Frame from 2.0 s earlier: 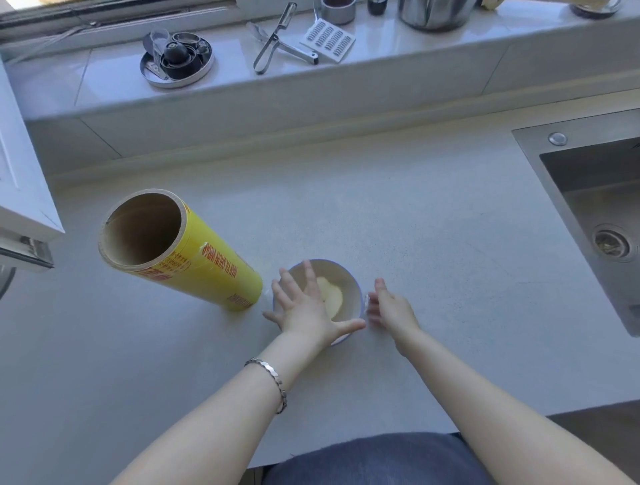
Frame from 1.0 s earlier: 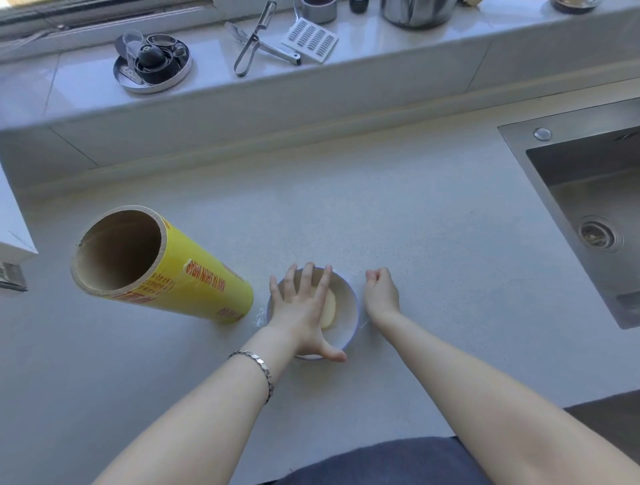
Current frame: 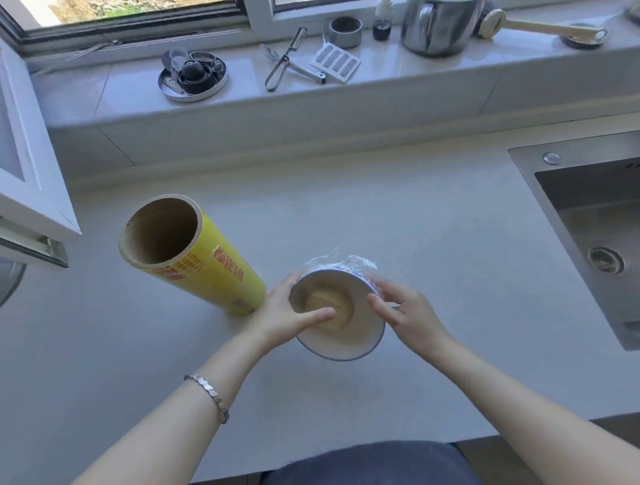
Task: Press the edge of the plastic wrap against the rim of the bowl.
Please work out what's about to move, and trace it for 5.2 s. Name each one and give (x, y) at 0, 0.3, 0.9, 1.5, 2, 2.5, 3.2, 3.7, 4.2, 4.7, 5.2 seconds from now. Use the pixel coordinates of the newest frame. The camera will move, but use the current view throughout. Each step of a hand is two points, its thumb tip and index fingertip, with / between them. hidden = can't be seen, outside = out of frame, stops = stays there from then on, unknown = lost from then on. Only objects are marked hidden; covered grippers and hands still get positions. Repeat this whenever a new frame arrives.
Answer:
white floral bowl with apple half: (337, 313) (334, 340) (333, 365) (335, 371) (334, 370) (339, 377) (333, 392) (343, 389) (343, 401) (333, 383) (353, 384)
clear plastic wrap sheet: (338, 305) (334, 329) (335, 354) (336, 360) (334, 359) (338, 366) (336, 378) (345, 377) (348, 387) (333, 375) (353, 380)
left hand: (337, 313)/(321, 275) (328, 314)/(321, 309) (330, 353)/(322, 324) (332, 366)/(323, 328) (332, 354)/(320, 324) (347, 372)/(327, 304) (350, 393)/(334, 349) (356, 394)/(342, 341) (357, 404)/(348, 346) (338, 374)/(335, 334) (334, 328)/(340, 324)
right hand: (366, 295)/(357, 275) (359, 323)/(347, 300) (353, 291)/(360, 303) (331, 314)/(347, 329) (358, 330)/(334, 323) (319, 300)/(331, 313) (335, 302)/(340, 309) (336, 308)/(347, 313) (350, 354)/(345, 354) (333, 396)/(319, 325) (365, 356)/(341, 338)

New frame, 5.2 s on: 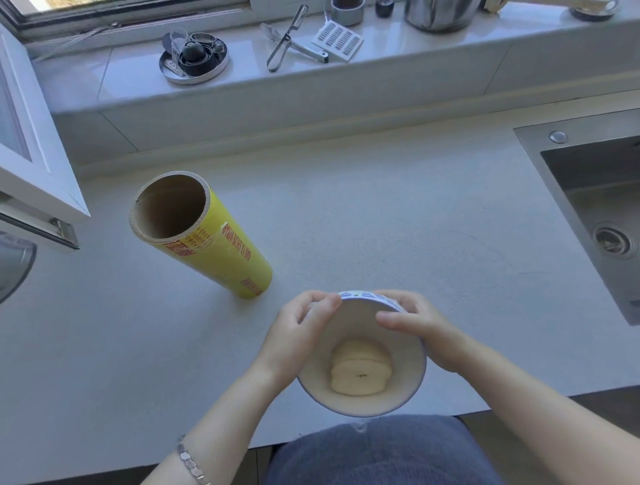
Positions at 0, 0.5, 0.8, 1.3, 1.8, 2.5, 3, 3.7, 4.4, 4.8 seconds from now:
white floral bowl with apple half: (361, 353) (361, 360) (341, 357) (337, 356) (334, 354) (341, 350) (351, 361) (354, 372) (335, 335) (338, 340)
clear plastic wrap sheet: (361, 349) (362, 354) (343, 349) (338, 348) (335, 346) (342, 343) (352, 354) (355, 365) (336, 330) (339, 334)
left hand: (343, 299)/(348, 298) (368, 334)/(362, 308) (334, 315)/(336, 308) (349, 338)/(339, 308) (353, 343)/(337, 313) (368, 345)/(347, 312) (359, 337)/(353, 317) (351, 342)/(355, 329) (316, 291)/(332, 291) (322, 295)/(337, 298)
right hand: (373, 325)/(348, 311) (349, 324)/(355, 290) (344, 298)/(350, 314) (342, 311)/(347, 328) (329, 315)/(356, 328) (342, 321)/(369, 332) (333, 295)/(348, 308) (336, 309)/(342, 327) (363, 314)/(351, 295) (361, 318)/(348, 297)

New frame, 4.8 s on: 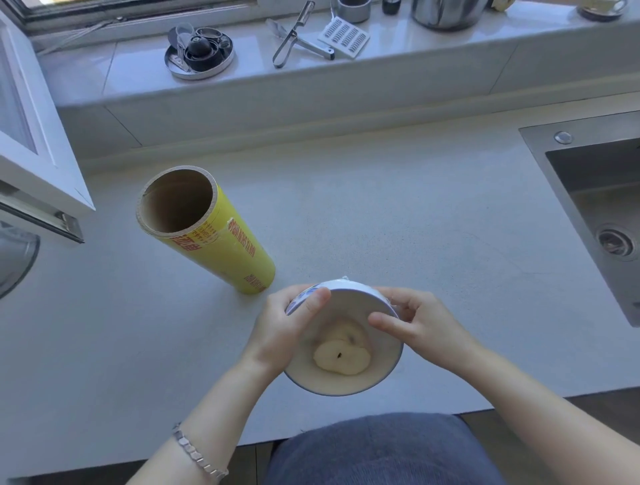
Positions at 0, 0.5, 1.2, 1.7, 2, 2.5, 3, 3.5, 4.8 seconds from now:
white floral bowl with apple half: (343, 337) (334, 335) (348, 351) (335, 354) (338, 354) (345, 352) (343, 352) (335, 311) (348, 355)
clear plastic wrap sheet: (344, 331) (338, 329) (352, 344) (339, 347) (341, 347) (348, 345) (344, 347) (337, 307) (353, 348)
left hand: (328, 292)/(342, 295) (316, 299)/(325, 291) (332, 313)/(345, 310) (331, 324)/(333, 310) (332, 325)/(333, 307) (337, 326)/(340, 307) (332, 314)/(335, 305) (286, 265)/(309, 285) (356, 327)/(353, 310)
right hand: (367, 315)/(353, 294) (378, 288)/(374, 303) (369, 298)/(378, 320) (351, 304)/(375, 320) (341, 297)/(354, 308) (330, 285)/(349, 295) (361, 299)/(330, 299) (387, 299)/(348, 275) (353, 298)/(376, 320)

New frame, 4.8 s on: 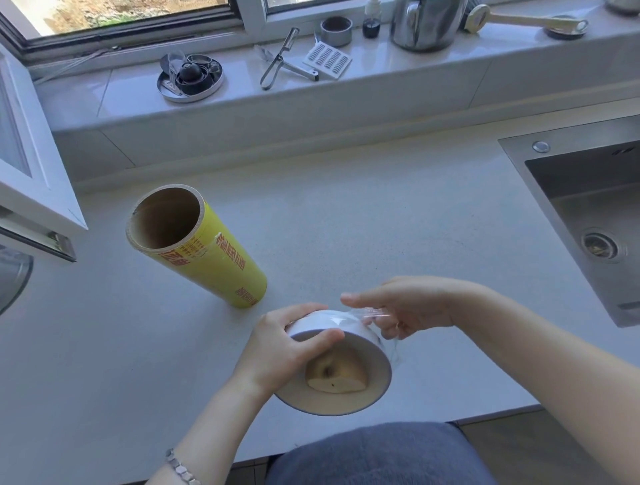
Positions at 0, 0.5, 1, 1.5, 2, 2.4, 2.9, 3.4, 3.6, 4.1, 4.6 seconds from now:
white floral bowl with apple half: (333, 362) (346, 372) (344, 365) (346, 367) (345, 357) (343, 351) (339, 352) (334, 357) (340, 363) (349, 368) (343, 369)
clear plastic wrap sheet: (338, 355) (349, 364) (348, 359) (349, 360) (346, 352) (344, 345) (342, 345) (340, 349) (344, 355) (351, 362) (344, 362)
left hand: (339, 334)/(337, 318) (349, 343)/(355, 326) (351, 348)/(346, 309) (343, 340)/(342, 325) (332, 323)/(333, 307) (319, 300)/(334, 297) (332, 311)/(331, 299) (332, 335)/(330, 310) (339, 342)/(337, 317) (345, 351)/(345, 317) (338, 349)/(336, 318)
right hand: (338, 306)/(360, 327) (350, 281)/(331, 298) (331, 304)/(343, 319) (360, 303)/(361, 299) (356, 317)/(331, 305) (356, 311)/(343, 303) (356, 292)/(347, 303) (362, 308)/(374, 325) (355, 319)/(374, 339) (342, 303)/(348, 314) (331, 310)/(350, 325)

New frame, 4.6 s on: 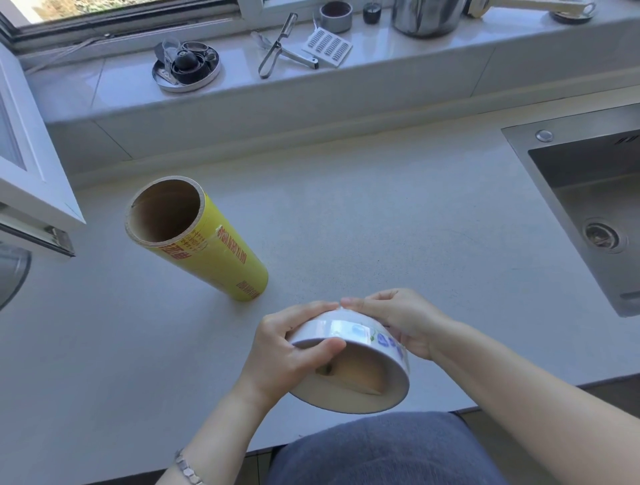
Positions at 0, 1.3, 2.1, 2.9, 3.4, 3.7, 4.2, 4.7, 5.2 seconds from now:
white floral bowl with apple half: (348, 361) (353, 352) (339, 353) (345, 368) (349, 359) (346, 364) (347, 359) (345, 347) (350, 352)
left hand: (343, 341)/(340, 310) (352, 307)/(360, 292) (343, 319)/(335, 308) (341, 329)/(345, 318) (341, 328)/(344, 313) (339, 338)/(342, 315) (333, 336)/(338, 307) (322, 311)/(328, 296) (344, 289)/(357, 295)
right hand: (335, 302)/(354, 317) (352, 322)/(342, 322) (360, 287)/(371, 312) (360, 287)/(347, 299) (336, 301)/(344, 318) (335, 309)/(335, 322) (339, 306)/(344, 312) (360, 319)/(340, 296) (348, 317)/(348, 271)

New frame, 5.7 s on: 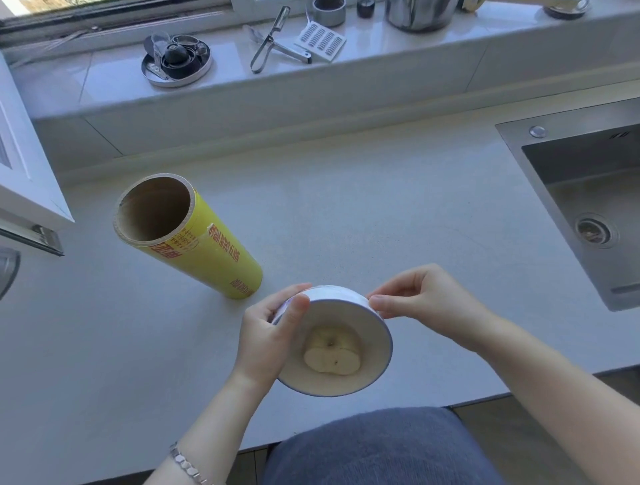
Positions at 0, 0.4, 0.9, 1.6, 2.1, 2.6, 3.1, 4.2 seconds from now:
white floral bowl with apple half: (332, 341) (335, 352) (334, 357) (335, 369) (340, 376) (339, 368) (336, 353) (330, 285)
clear plastic wrap sheet: (334, 337) (337, 348) (336, 353) (338, 364) (343, 369) (342, 363) (336, 349) (330, 282)
left hand: (308, 296)/(312, 289) (309, 305)/(318, 301) (304, 304)/(316, 305) (311, 318)/(325, 317) (321, 330)/(332, 320) (310, 324)/(322, 314) (292, 287)/(313, 308) (284, 255)/(293, 277)
right hand: (366, 301)/(361, 304) (369, 307)/(375, 326) (371, 316)/(371, 325) (362, 321)/(386, 337) (354, 297)/(363, 320) (356, 312)/(358, 310) (359, 296)/(331, 305) (368, 262)/(342, 286)

